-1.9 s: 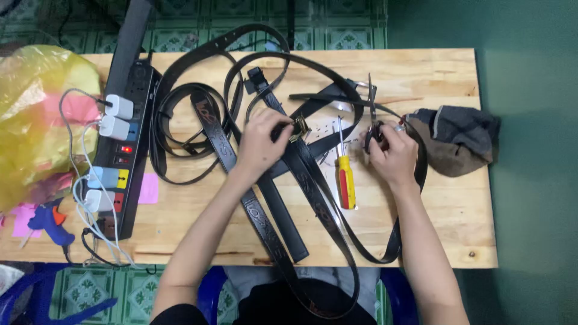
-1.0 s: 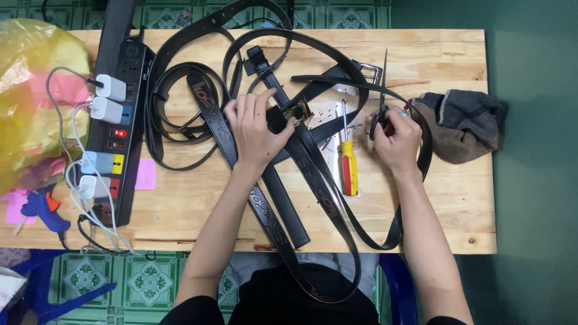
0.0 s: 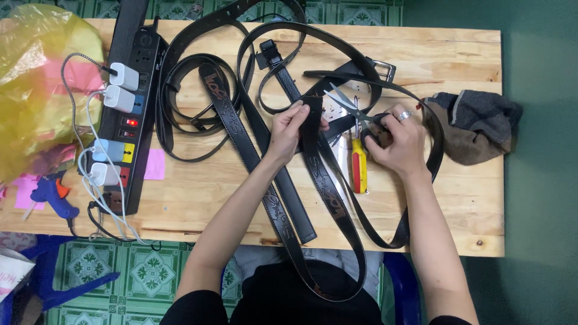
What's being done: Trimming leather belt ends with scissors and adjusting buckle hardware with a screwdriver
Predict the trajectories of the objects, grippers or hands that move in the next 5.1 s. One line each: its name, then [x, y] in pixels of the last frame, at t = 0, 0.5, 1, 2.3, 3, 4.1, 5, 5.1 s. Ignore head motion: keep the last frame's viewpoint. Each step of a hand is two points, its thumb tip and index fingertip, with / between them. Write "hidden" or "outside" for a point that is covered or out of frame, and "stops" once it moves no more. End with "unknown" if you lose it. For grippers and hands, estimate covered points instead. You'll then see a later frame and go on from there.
black-handled scissors: [359, 116] [355, 121] stops
right hand: [366, 133]/[386, 131] [365, 135]/[384, 136] [366, 137]/[383, 137] stops

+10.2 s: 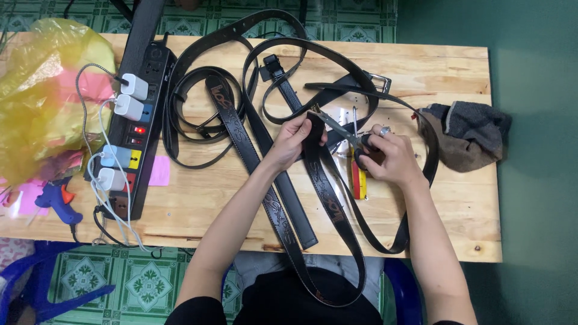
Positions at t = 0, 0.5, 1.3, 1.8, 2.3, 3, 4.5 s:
left hand: [310, 120]/[324, 116] [309, 118]/[323, 115] [310, 119]/[323, 113] [310, 120]/[323, 115] [309, 120]/[321, 113] [312, 124]/[323, 114] [327, 142]/[324, 112]

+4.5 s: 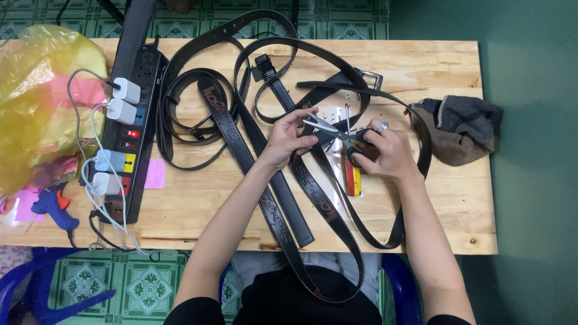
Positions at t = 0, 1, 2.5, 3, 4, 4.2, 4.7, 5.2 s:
black-handled scissors: [344, 136] [343, 136] [354, 117] [345, 126] [343, 132] stops
left hand: [319, 140]/[315, 111] [318, 139]/[316, 109] [306, 117]/[297, 105] [310, 119]/[304, 112] [317, 126]/[313, 115] stops
right hand: [351, 152]/[370, 145] [350, 152]/[366, 146] [358, 134]/[376, 136] [352, 141]/[371, 141] [350, 150]/[368, 144] stops

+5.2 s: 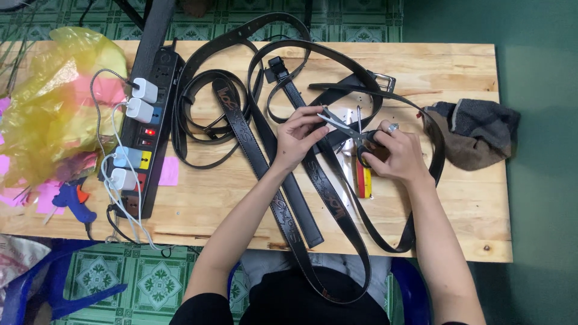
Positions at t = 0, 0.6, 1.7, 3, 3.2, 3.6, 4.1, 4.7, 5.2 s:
black-handled scissors: [356, 135] [357, 131] [355, 133] [355, 135] [356, 135] [359, 127] [357, 133] [362, 124] [364, 118]
left hand: [330, 129]/[325, 117] [328, 127]/[323, 115] [329, 130]/[325, 119] [329, 129]/[325, 118] [329, 128]/[324, 117] [325, 124]/[323, 114] [327, 126]/[324, 115] [321, 122]/[320, 108] [312, 117]/[311, 99]
right hand: [362, 153]/[379, 149] [364, 146]/[381, 145] [360, 151]/[377, 145] [358, 152]/[377, 149] [359, 150]/[379, 148] [364, 146]/[384, 142] [361, 150]/[378, 146] [369, 140]/[384, 137] [370, 136]/[385, 134]

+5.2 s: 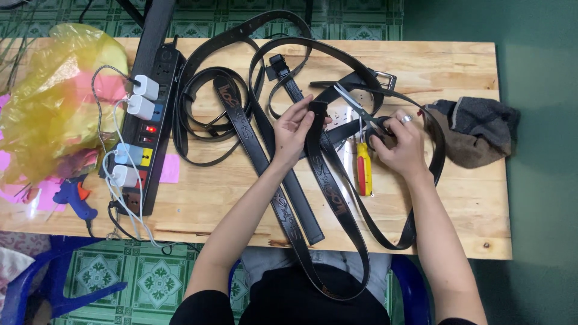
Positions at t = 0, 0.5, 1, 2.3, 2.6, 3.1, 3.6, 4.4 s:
black-handled scissors: [365, 116] [363, 116] [361, 118] [368, 112] [376, 112] [376, 112] [379, 117] [373, 133]
left hand: [313, 114]/[312, 96] [311, 111]/[309, 97] [308, 111]/[308, 97] [313, 114]/[318, 106] [312, 116]/[320, 112] [322, 122]/[319, 103] [326, 126]/[325, 111] [327, 126]/[335, 109]
right hand: [371, 133]/[386, 131] [370, 134]/[385, 131] [368, 134]/[384, 133] [374, 134]/[388, 129] [383, 129]/[395, 128] [389, 127]/[400, 125] [390, 129]/[401, 127] [387, 151]/[397, 142]

